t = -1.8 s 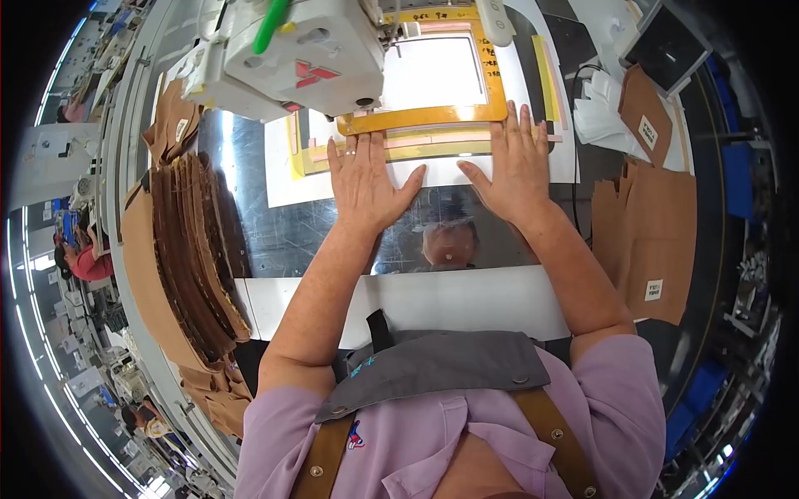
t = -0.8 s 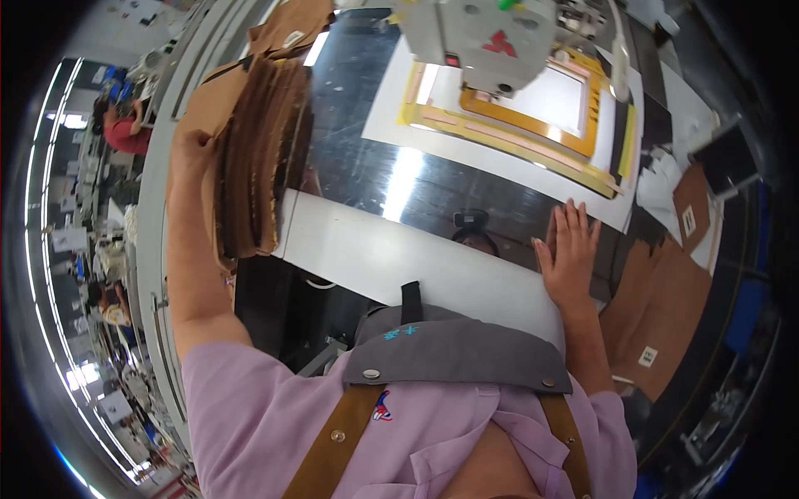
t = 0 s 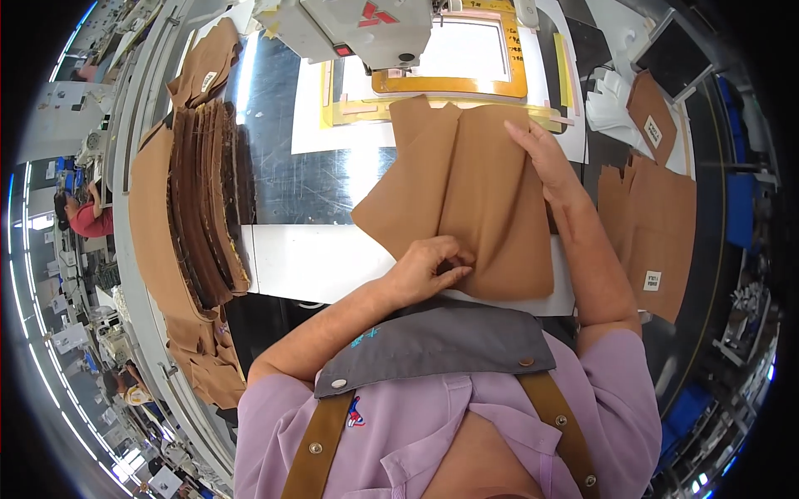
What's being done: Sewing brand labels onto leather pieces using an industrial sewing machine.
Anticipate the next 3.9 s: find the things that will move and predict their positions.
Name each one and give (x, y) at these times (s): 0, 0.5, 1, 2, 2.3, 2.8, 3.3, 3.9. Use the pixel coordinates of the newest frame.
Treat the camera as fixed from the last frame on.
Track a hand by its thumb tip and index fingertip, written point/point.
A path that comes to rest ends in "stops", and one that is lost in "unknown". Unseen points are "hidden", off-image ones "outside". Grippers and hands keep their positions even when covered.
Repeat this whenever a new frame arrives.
large brown fabric panel: (464, 197) (490, 209) (447, 198) (455, 152) (461, 95) (450, 67) stops
left hand: (463, 272)/(460, 263) (413, 159)/(411, 139) (374, 112)/(367, 108) (345, 72)/(342, 63) (341, 58)/(336, 46) (308, 85)/(301, 69) (362, 127)/(342, 92) (362, 126)/(349, 95)
right hand: (510, 120)/(492, 118) (568, 174)/(562, 168) (525, 123)/(536, 126) (532, 69)/(536, 69) (524, 24)/(531, 23) (539, 43)/(543, 34) (538, 146)/(553, 113) (546, 141)/(559, 112)

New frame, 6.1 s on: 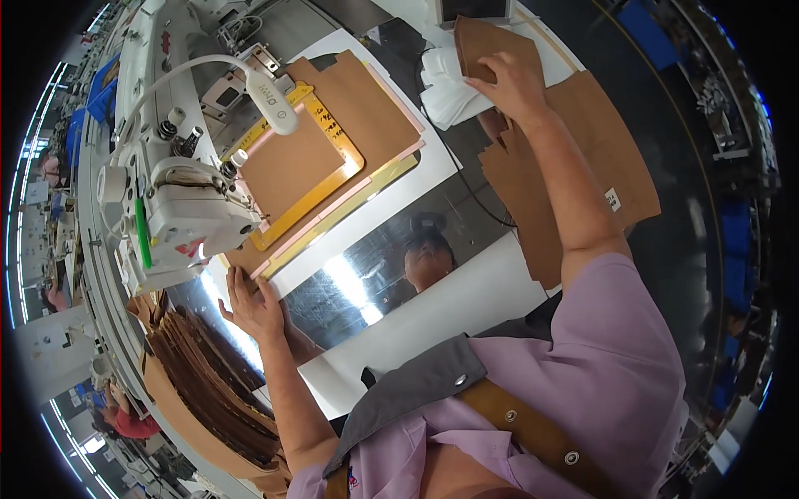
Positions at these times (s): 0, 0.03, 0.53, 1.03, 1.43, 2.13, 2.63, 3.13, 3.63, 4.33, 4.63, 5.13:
small brown pocket piece with brand label: (497, 52) (496, 53) (440, 73) (352, 237) (329, 200) (299, 168) (298, 164) (296, 163) (297, 161) (299, 160) (288, 160) (288, 160)
left hand: (258, 278)/(236, 268) (258, 278)/(236, 269) (302, 259)/(300, 245) (325, 250)/(313, 229) (225, 238)/(225, 235) (225, 227)/(222, 221) (243, 218)/(239, 210) (249, 217)/(246, 209) (251, 227)/(247, 216) (256, 214)/(254, 203) (257, 235)/(254, 222) (299, 234)/(279, 217)
right hand: (476, 73)/(486, 62) (473, 73)/(483, 63) (434, 117)/(437, 113) (339, 206)/(336, 197) (307, 169)/(312, 161) (308, 119)/(311, 108) (312, 109)/(324, 105) (313, 104)/(324, 100) (311, 103)/(319, 97) (267, 191)/(254, 167) (266, 197)/(251, 164) (268, 193)/(254, 161)

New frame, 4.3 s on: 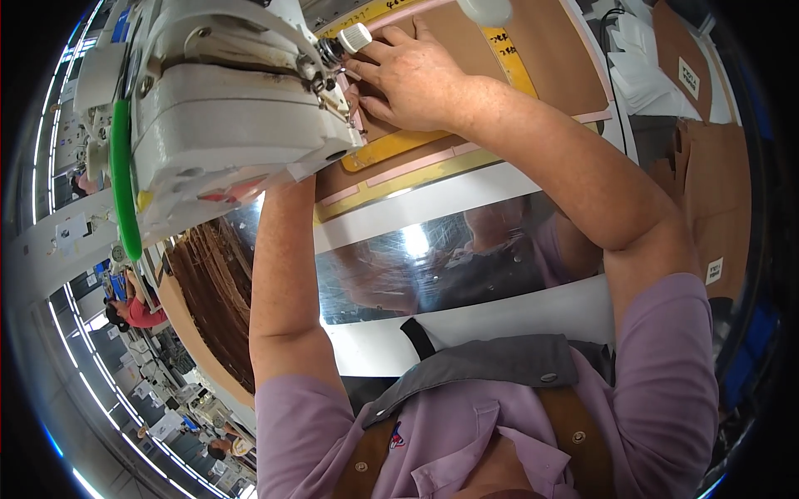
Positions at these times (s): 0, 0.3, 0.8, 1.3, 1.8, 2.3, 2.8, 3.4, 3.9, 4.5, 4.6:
left hand: (338, 122)/(339, 107) (334, 149)/(333, 132) (399, 165)/(376, 136) (392, 161)/(374, 134) (399, 161)/(374, 133) (403, 161)/(370, 134) (407, 163)/(369, 133) (425, 162)/(373, 128) stops
right hand: (365, 97)/(350, 62) (364, 105)/(349, 57) (367, 100)/(354, 54) (378, 115)/(354, 54) (376, 115)/(354, 54) (372, 117)/(350, 58) (375, 123)/(346, 57) (375, 115)/(349, 55) unknown

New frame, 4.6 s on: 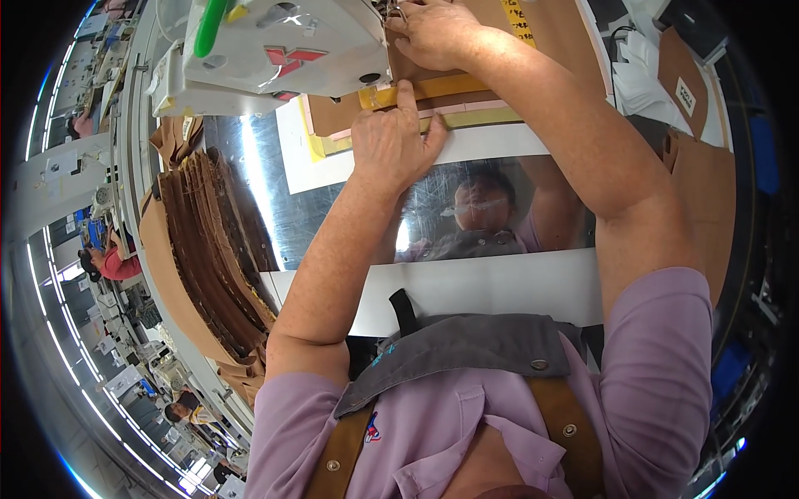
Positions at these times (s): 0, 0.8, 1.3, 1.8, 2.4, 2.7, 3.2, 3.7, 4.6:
left hand: (435, 116)/(397, 84) (438, 186)/(418, 131) (445, 222)/(417, 173) (431, 155)/(425, 122) (432, 137)/(430, 94) (429, 138)/(430, 95) (421, 139)/(416, 98) (393, 143)/(386, 103) (341, 157)/(334, 114)
right hand: (406, 45)/(391, 22) (415, 85)/(401, 51) (416, 121)/(412, 90) (438, 129)/(433, 86) (467, 123)/(475, 77) (467, 126)/(469, 80) (461, 126)/(461, 79) (435, 131)/(437, 84) (411, 133)/(413, 89)

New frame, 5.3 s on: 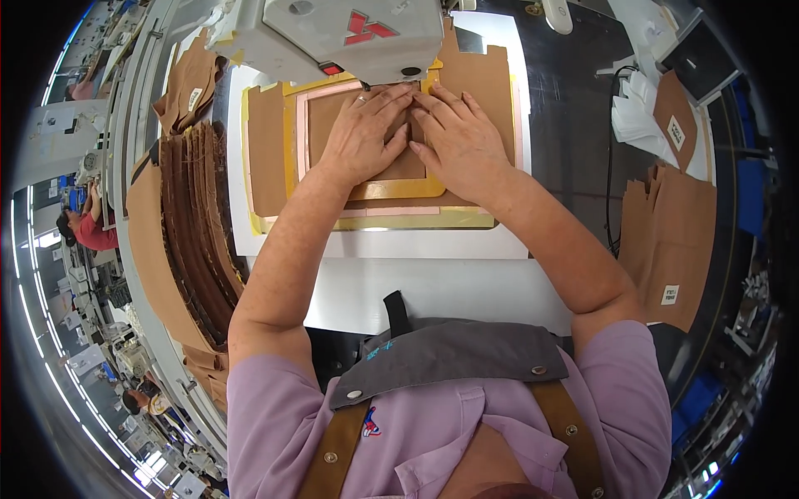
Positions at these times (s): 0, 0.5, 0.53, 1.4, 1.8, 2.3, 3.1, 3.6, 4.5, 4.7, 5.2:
left hand: (400, 129)/(410, 92) (415, 133)/(417, 96) (414, 133)/(417, 97) (416, 132)/(417, 98) (419, 132)/(419, 93) (416, 136)/(420, 106) (412, 135)/(418, 113) (412, 140)/(416, 111) (371, 139)/(359, 104) (311, 137)/(293, 118) (269, 125)/(248, 110)
right hand: (416, 143)/(418, 107) (464, 79)/(487, 56) (461, 78)/(483, 57) (463, 86)/(467, 56) (429, 184)/(431, 175) (428, 188)/(427, 178) (429, 171)/(426, 162) (430, 143)/(425, 125) (433, 104)/(432, 85) (439, 101)/(439, 76) (466, 83)/(484, 51)

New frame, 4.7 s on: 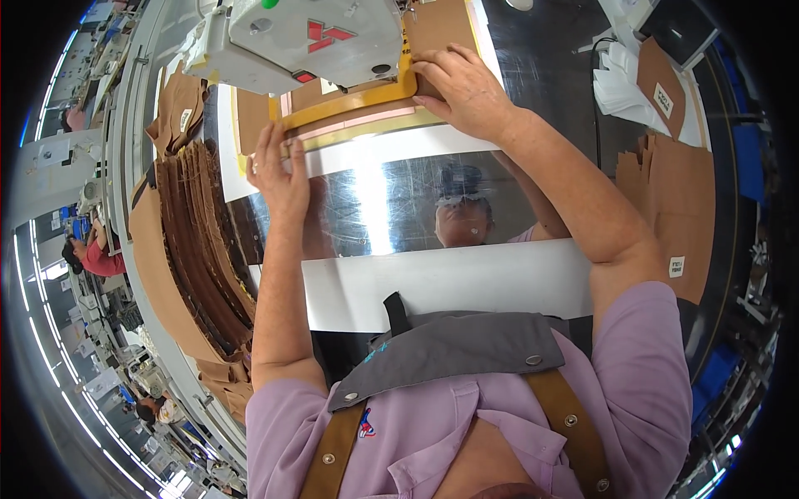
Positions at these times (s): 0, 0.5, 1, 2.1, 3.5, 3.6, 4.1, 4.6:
large brown fabric panel: (350, 65) (350, 65) (414, 52) (661, 223) stops
small brown pocket piece with brand label: (337, 77) (337, 77) (434, 43) (673, 245) stops
thin white strip: hidden hidden hidden hidden (612, 68) (616, 68) (627, 73) (480, 106)
left hand: (299, 143)/(280, 126) (259, 136)/(237, 124) (309, 115)/(293, 103) (532, 292)/(536, 284) (396, 189)/(386, 192) (397, 189)/(386, 192) (416, 179)/(408, 179) (425, 117)/(424, 114)
right hand: (419, 94)/(416, 70) (444, 73)/(459, 40) (500, 62)/(502, 55) (731, 265)/(738, 268) (623, 76)/(629, 78) (627, 77)/(629, 77) (637, 81)/(638, 79) (472, 143)/(475, 120)

